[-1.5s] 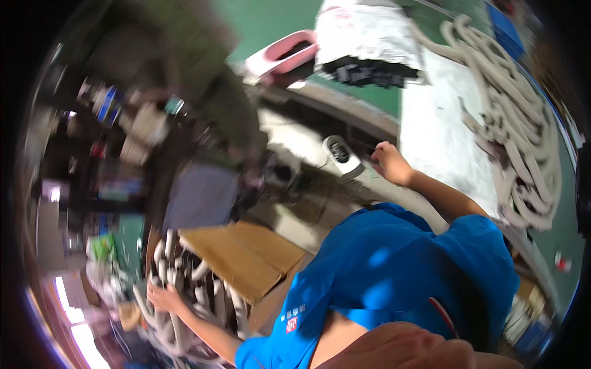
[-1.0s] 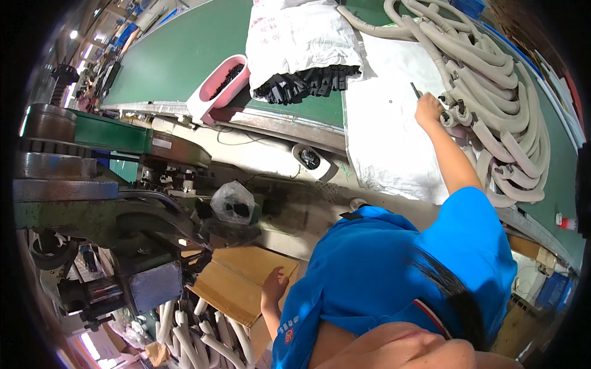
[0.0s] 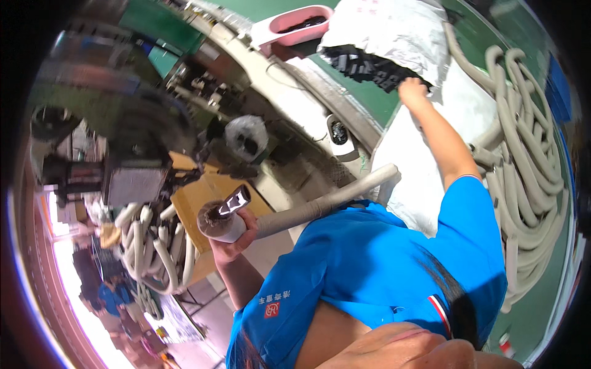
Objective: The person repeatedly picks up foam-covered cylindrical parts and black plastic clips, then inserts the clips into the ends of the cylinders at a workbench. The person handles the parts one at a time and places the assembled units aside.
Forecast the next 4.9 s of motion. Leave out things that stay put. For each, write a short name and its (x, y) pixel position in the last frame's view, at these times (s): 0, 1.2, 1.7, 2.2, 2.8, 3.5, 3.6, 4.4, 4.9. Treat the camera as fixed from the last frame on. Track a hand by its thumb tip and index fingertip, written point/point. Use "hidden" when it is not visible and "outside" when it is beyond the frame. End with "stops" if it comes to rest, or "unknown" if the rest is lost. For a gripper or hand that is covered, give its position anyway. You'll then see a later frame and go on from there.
curved grey foam-covered tube: (277, 221) (215, 252) (219, 223) (197, 199) (195, 200) (199, 213) (198, 211) (206, 243) (254, 248)
black plastic clip: (410, 84) (259, 186) (250, 189) (236, 161) (253, 140) (243, 141) (241, 147) (245, 190) (300, 230)
left hand: (255, 234)/(242, 212) (252, 243)/(240, 228) (255, 220)/(243, 209) (234, 194)/(225, 183) (233, 189)/(223, 174) (234, 209)/(224, 197) (234, 211)/(223, 196) (231, 245)/(226, 236) (267, 251)/(263, 240)
right hand: (404, 91)/(405, 87) (253, 188)/(257, 182) (236, 170)/(239, 172) (216, 145)/(214, 132) (251, 137)/(251, 132) (241, 122)/(237, 120) (244, 123)/(239, 123) (231, 145)/(233, 148) (275, 215)/(275, 231)

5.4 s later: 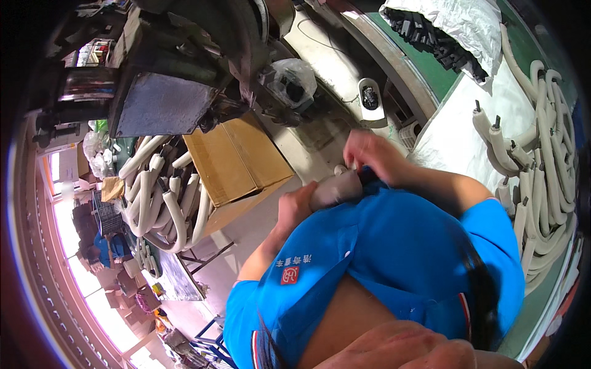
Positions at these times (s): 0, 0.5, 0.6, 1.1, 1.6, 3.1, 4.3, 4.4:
curved grey foam-covered tube: (325, 195) (359, 169) (359, 154) (367, 142) (350, 170) (318, 185) (294, 160) (290, 154)
black plastic clip: (369, 176) (273, 152) hidden hidden hidden hidden hidden hidden
black plastic clip: hidden hidden hidden hidden (451, 53) (357, 138) (299, 121) (297, 117)
left hand: (327, 203)/(321, 188) (288, 176)/(293, 175) (312, 166)/(305, 164) (380, 165)/(373, 133) (351, 197)/(358, 113) (333, 202)/(324, 161) (312, 170)/(308, 147) (306, 164)/(300, 140)
right hand: (352, 145)/(355, 157) (364, 179)/(346, 164) (356, 191)/(345, 175) (400, 107)/(397, 101) (448, 59)/(449, 57) (362, 130)/(343, 127) (288, 97)/(299, 109) (284, 94)/(293, 103)

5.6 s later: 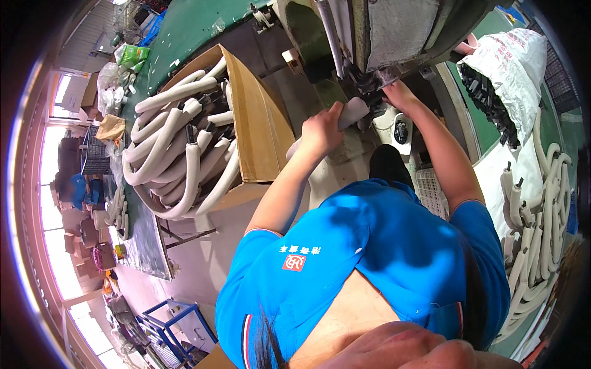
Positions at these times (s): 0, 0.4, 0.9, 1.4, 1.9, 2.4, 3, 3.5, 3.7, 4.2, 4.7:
curved grey foam-covered tube: (344, 118) (346, 118) (301, 138) (93, 189) (141, 168) (172, 216) (176, 209) (171, 203) (172, 207) (179, 204) (176, 216)
black plastic clip: (377, 99) (378, 100) (354, 117) (145, 90) (179, 99) (182, 151) (183, 143) (186, 134) (188, 136) (193, 139) (175, 166)
left hand: (340, 129)/(337, 111) (343, 130)/(338, 112) (303, 140)/(304, 120) (125, 144)/(118, 132) (178, 131)/(164, 115) (178, 222)/(180, 226) (182, 222)/(187, 216) (181, 203)/(186, 207) (185, 205)/(191, 215) (192, 201)/(199, 203) (188, 222)/(198, 222)
right hand: (377, 76)/(375, 82) (376, 78)/(378, 82) (383, 97)/(382, 117) (381, 89)/(381, 93) (372, 88)/(369, 82) (376, 83)/(372, 78) (396, 88)/(391, 82) (383, 93)/(381, 90) (384, 88)/(385, 87) (382, 89)/(382, 86) (369, 93)/(369, 95)

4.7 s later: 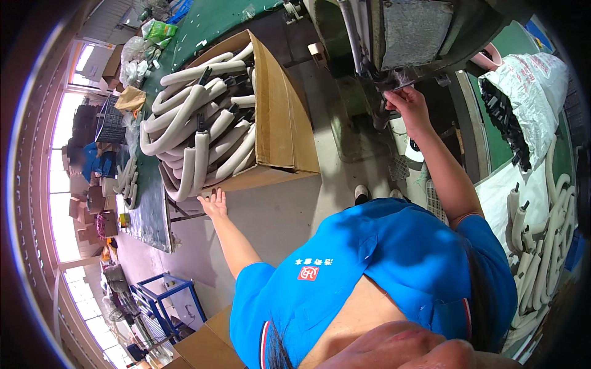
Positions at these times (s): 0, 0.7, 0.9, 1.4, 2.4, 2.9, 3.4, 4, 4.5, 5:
curved grey foam-covered tube: (517, 236) (517, 236) (516, 239) (460, 181) (396, 164) (367, 141) (346, 122) (355, 117) (355, 118) (339, 130)
black plastic clip: hidden hidden hidden hidden (469, 150) (406, 109) (376, 96) (398, 97) (396, 98) (392, 114)
left hand: (196, 197)/(206, 199) (332, 216)/(326, 213) (358, 169)/(355, 163) (449, 168)/(454, 143) (395, 178)/(398, 153) (368, 153)/(360, 132) (351, 135)/(345, 115) (354, 132)/(349, 115) (355, 133)/(349, 116) (340, 143)/(340, 127)
right hand: (388, 93)/(388, 96) (514, 208)/(530, 206) (509, 225)/(521, 221) (517, 163)/(518, 155) (479, 148)/(463, 141) (413, 88)/(410, 103) (384, 83)/(388, 78) (387, 92)/(384, 90) (398, 91)/(401, 91) (397, 92)/(397, 92)

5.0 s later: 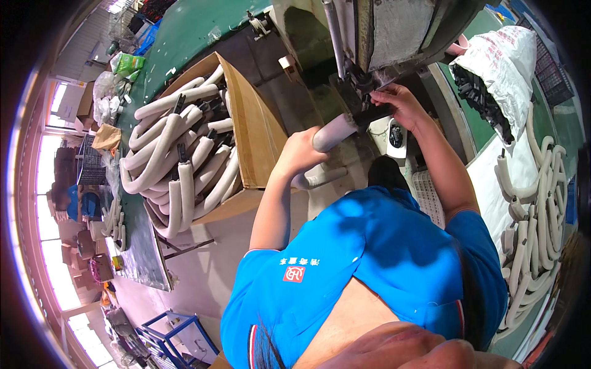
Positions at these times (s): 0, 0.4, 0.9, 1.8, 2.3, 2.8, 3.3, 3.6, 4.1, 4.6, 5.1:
curved grey foam-covered tube: (324, 140) (321, 159) (353, 177) (385, 185) (427, 151) (407, 173) (406, 164) (401, 170) (388, 195) (345, 143) (332, 133)
black plastic clip: (373, 115) (368, 136) (405, 169) hidden hidden hidden hidden hidden hidden hidden hidden
black plastic clip: hidden hidden hidden hidden hidden (474, 95) (466, 129) (461, 134) (431, 165) (375, 101) (367, 108)
left hand: (326, 154)/(324, 137) (324, 172)/(321, 159) (350, 187)/(351, 170) (330, 156)/(324, 145) (435, 165)/(426, 142) (416, 182)/(408, 164) (413, 177)/(408, 158) (407, 182)/(404, 164) (391, 205)/(386, 189) (346, 156)/(338, 137) (334, 147)/(329, 129)
right hand: (376, 93)/(375, 93) (366, 96)/(368, 99) (425, 120)/(399, 126) (471, 147)/(464, 142) (411, 181)/(407, 172) (475, 99)/(480, 96) (471, 135)/(460, 118) (459, 137)/(453, 130) (430, 159)/(431, 160) (375, 84)/(373, 86) (368, 82)/(364, 85)

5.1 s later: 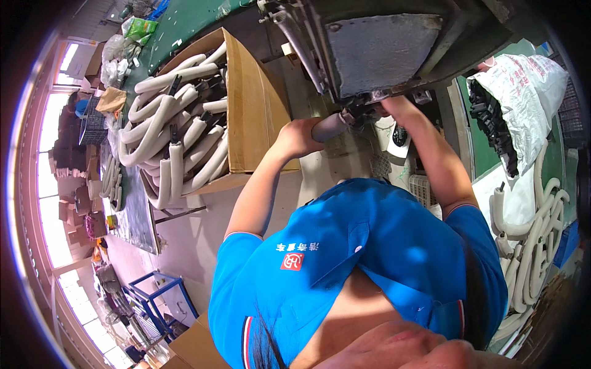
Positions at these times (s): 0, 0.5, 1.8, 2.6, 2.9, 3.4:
curved grey foam-covered tube: (322, 131) (328, 127) (319, 171) (418, 193) (417, 199) (405, 201)
black plastic clip: (366, 110) (376, 102) (371, 136) (467, 146) (457, 146) (440, 140)
left hand: (321, 146)/(321, 126) (322, 142)/(325, 122) (322, 188)/(323, 168) (415, 208)/(428, 168) (418, 206)/(435, 173) (409, 207)/(416, 186)
right hand: (371, 83)/(367, 85) (367, 88)/(364, 92) (390, 117)/(384, 115) (425, 192)/(439, 177) (424, 197)/(436, 180) (410, 207)/(434, 176)

